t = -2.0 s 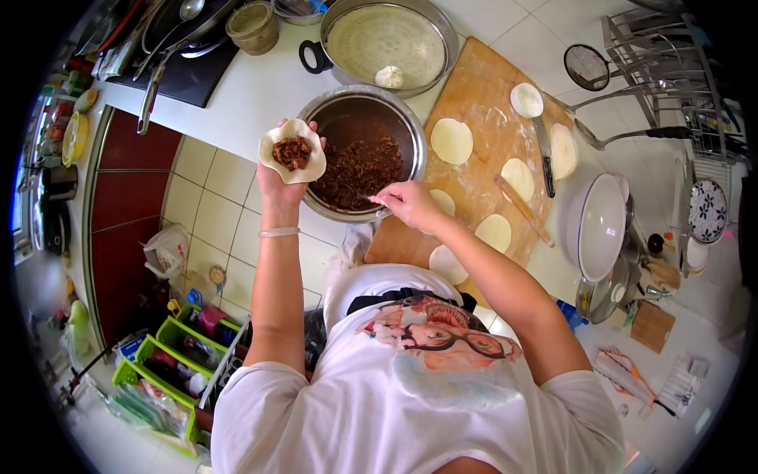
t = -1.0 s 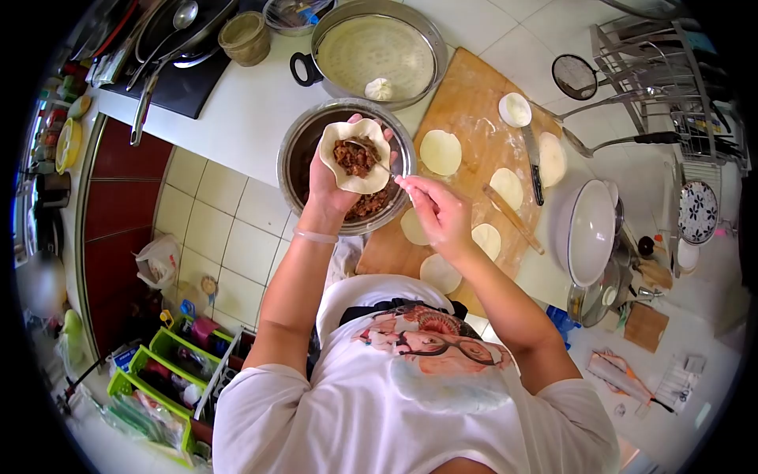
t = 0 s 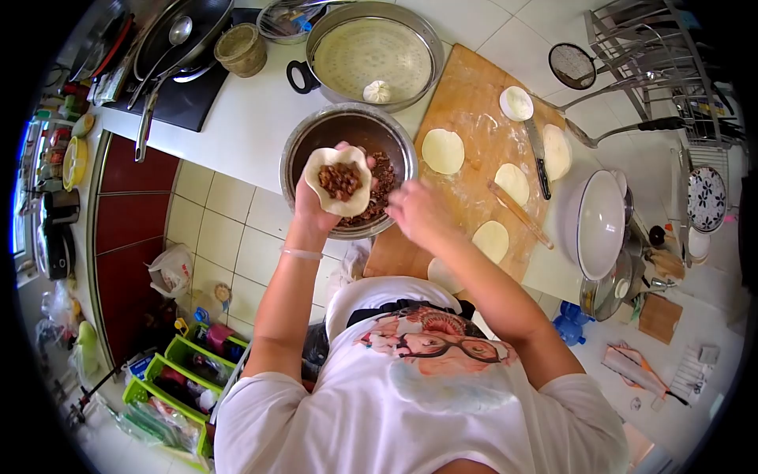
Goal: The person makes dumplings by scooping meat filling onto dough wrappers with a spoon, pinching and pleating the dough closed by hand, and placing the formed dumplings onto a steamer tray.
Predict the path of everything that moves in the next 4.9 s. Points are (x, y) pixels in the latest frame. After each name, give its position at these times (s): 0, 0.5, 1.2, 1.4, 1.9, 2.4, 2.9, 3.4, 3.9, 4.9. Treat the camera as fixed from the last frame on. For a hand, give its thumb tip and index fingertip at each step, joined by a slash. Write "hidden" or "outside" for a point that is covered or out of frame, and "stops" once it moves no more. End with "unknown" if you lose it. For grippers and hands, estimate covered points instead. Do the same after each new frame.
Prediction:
meat-filled dough wrapper (dumpling): (339, 180) (390, 211) (399, 212) (400, 214) (396, 196) (400, 193) (395, 192) (400, 180) (403, 187) (413, 173)
left hand: (323, 151)/(342, 144) (378, 177)/(399, 179) (390, 182)/(418, 185) (394, 184)/(422, 187) (381, 165)/(415, 169) (388, 156)/(425, 172) (384, 166)/(407, 168) (389, 152)/(420, 151) (400, 159)/(423, 165) (401, 144)/(422, 147)
right hand: (396, 211)/(396, 205) (399, 192)/(400, 184) (418, 193)/(415, 188) (410, 193)/(408, 186) (415, 175)/(410, 166) (420, 174)/(418, 166) (416, 179)/(413, 173) (420, 175)/(418, 166) (419, 185)/(417, 173) (432, 171)/(431, 162)

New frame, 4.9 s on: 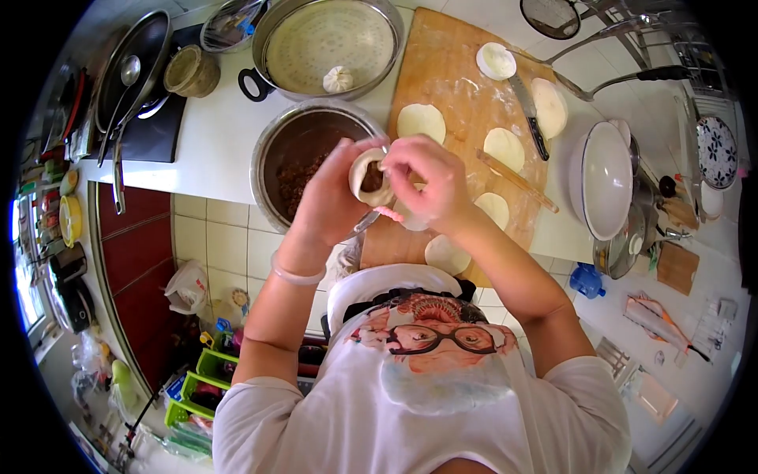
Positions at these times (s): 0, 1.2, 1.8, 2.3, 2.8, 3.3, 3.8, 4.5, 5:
meat-filled dough wrapper (dumpling): (372, 178) (383, 186) (383, 183) (379, 182) (384, 189) (386, 189) (386, 182) (392, 183) (397, 181)
left hand: (353, 147)/(381, 143) (369, 158)/(391, 153) (365, 157)/(397, 153) (362, 157)/(386, 146) (375, 159)/(397, 155) (368, 147)/(405, 156) (367, 137)/(409, 155) (372, 137)/(415, 157) (374, 138)/(415, 151)
right hand: (392, 172)/(387, 165) (402, 187)/(396, 179) (403, 178)/(400, 172) (397, 181)/(399, 166) (402, 201)/(407, 192) (407, 192)/(407, 179) stops

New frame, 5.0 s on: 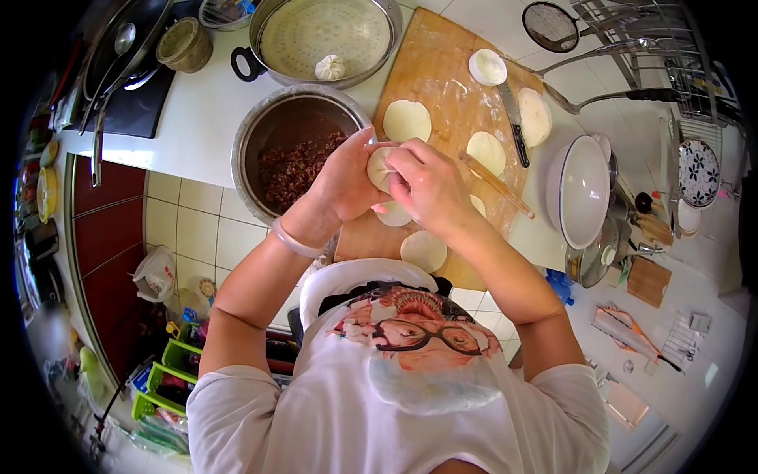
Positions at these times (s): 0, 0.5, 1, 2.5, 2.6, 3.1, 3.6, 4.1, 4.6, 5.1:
meat-filled dough wrapper (dumpling): (385, 169) (389, 153) (393, 151) (413, 146) (419, 142) (455, 138) (514, 141) (486, 100) (451, 94) (454, 96)
left hand: (366, 125)/(405, 143) (368, 127)/(400, 130) (372, 116)/(410, 116) (387, 117)/(422, 115) (392, 115)/(427, 113) (437, 118)/(454, 122) (488, 75)/(490, 74) (455, 85)/(459, 78) (411, 83)/(412, 71) (416, 95)/(412, 86)
right hand: (395, 176)/(393, 165) (388, 163)/(396, 141) (402, 163)/(402, 142) (421, 151)/(433, 148) (426, 147)/(438, 144) (445, 146)/(461, 120) (505, 138)/(508, 129) (475, 106)/(484, 90) (448, 113)/(448, 80) (449, 108)/(446, 84)

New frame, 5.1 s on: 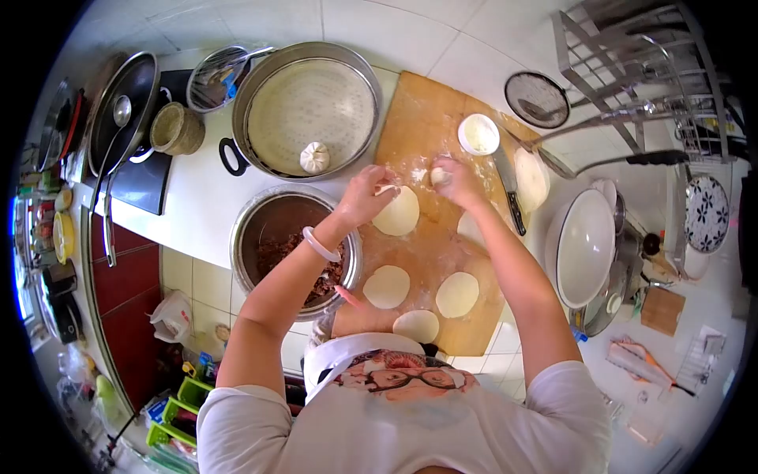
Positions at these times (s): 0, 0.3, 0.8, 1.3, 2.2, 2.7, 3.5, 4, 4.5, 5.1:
metal spoon with pink handle: (338, 288) (338, 288) (338, 288) (338, 288) (338, 288) (338, 288) (338, 288) (338, 288) (338, 288) (311, 272)
meat-filled dough wrapper (dumpling): (441, 177) (378, 133) (341, 132) (349, 128) (349, 128) (349, 128) (347, 134) stops
round dough wrapper: (397, 211) (397, 211) (397, 211) (397, 211) (397, 211) (397, 211) (397, 211) (393, 216) (305, 246) (226, 256)
left hand: (396, 191)/(393, 179) (380, 204)/(381, 194) (348, 219)/(352, 206) (342, 217)/(347, 203) (336, 224)/(337, 211) (343, 224)/(345, 210) (325, 203)/(326, 194) (358, 255)/(357, 232) (273, 217)/(308, 198) (194, 255)/(220, 227)
right hand: (436, 189)/(432, 164) (368, 141)/(368, 121) (342, 142)/(333, 120) (316, 161)/(316, 144) (309, 155)/(312, 150) (319, 159)/(312, 150) (345, 135)/(336, 119) (393, 209)/(404, 197) (332, 242)/(341, 228) (312, 279)/(325, 279)

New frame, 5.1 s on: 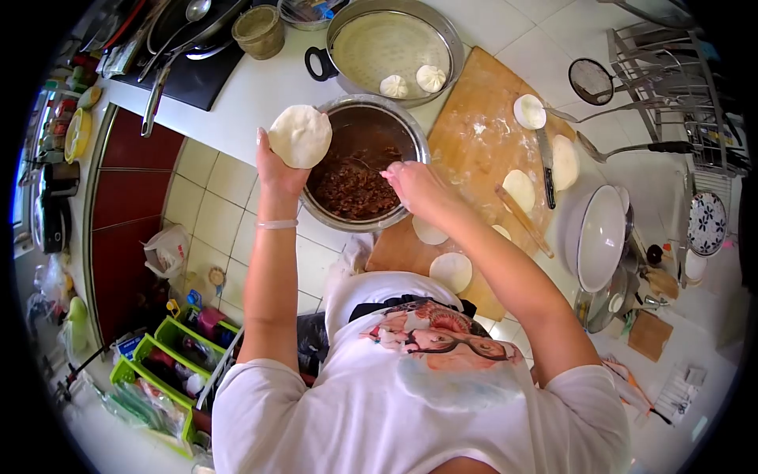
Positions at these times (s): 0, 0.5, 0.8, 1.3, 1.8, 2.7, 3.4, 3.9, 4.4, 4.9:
metal spoon with pink handle: (384, 174) (351, 190) (350, 188) (393, 159) (392, 163) (361, 203) (386, 165) (388, 171) (404, 154) hidden
round dough wrapper: (300, 136) (284, 149) (272, 151) (354, 153) (359, 140) (298, 146) (323, 146) (359, 142) (336, 151) (387, 191)
left hand: (262, 129)/(300, 110) (258, 148)/(285, 121) (246, 156)/(265, 124) (325, 142)/(353, 125) (327, 129)/(356, 111) (271, 146)/(292, 122) (299, 140)/(321, 120) (332, 131)/(360, 111) (314, 139)/(336, 122) (367, 167)/(398, 164)
right hand: (391, 174)/(400, 180) (356, 190)/(353, 189) (361, 190)/(355, 193) (411, 171)/(403, 157) (413, 192)/(401, 170) (369, 204)/(365, 202) (404, 182)/(397, 165) (416, 199)/(402, 178) (421, 177)/(416, 159) (409, 158)/(408, 152)

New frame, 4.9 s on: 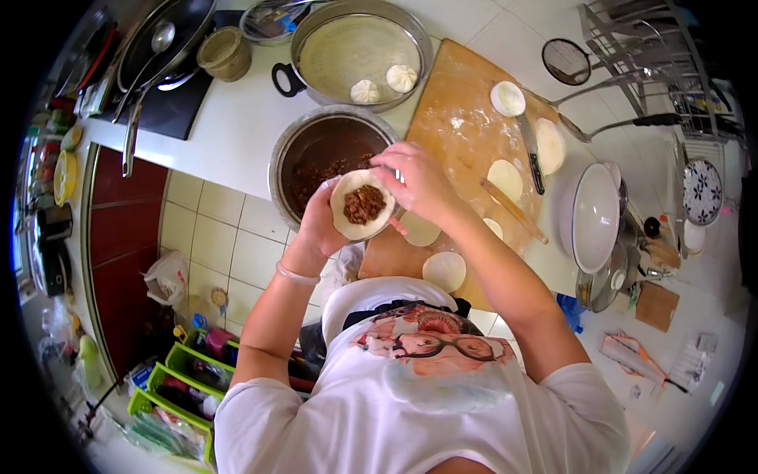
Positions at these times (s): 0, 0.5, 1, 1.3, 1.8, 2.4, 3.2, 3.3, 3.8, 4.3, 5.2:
round dough wrapper: (362, 205) (388, 221) (389, 212) (394, 214) (392, 207) (390, 202) (391, 192) (390, 194) (387, 179) (390, 191) (400, 187)
left hand: (342, 182)/(372, 175) (374, 191)/(401, 193) (377, 185)/(403, 187) (382, 186)/(409, 190) (383, 184)/(410, 183) (377, 180)/(404, 183) (376, 167)/(403, 168) (378, 173)/(401, 172) (374, 152)/(403, 150) (381, 166)/(402, 166) (392, 166)/(409, 161)
right hand: (381, 168)/(381, 161) (391, 200)/(391, 195) (404, 192)/(400, 186) (403, 193)/(397, 187) (402, 190)/(400, 185) (403, 188)/(402, 184) (408, 183)/(405, 174) (406, 186)/(405, 177) (414, 176)/(413, 169) (405, 185)/(407, 178) (416, 189)/(414, 181)

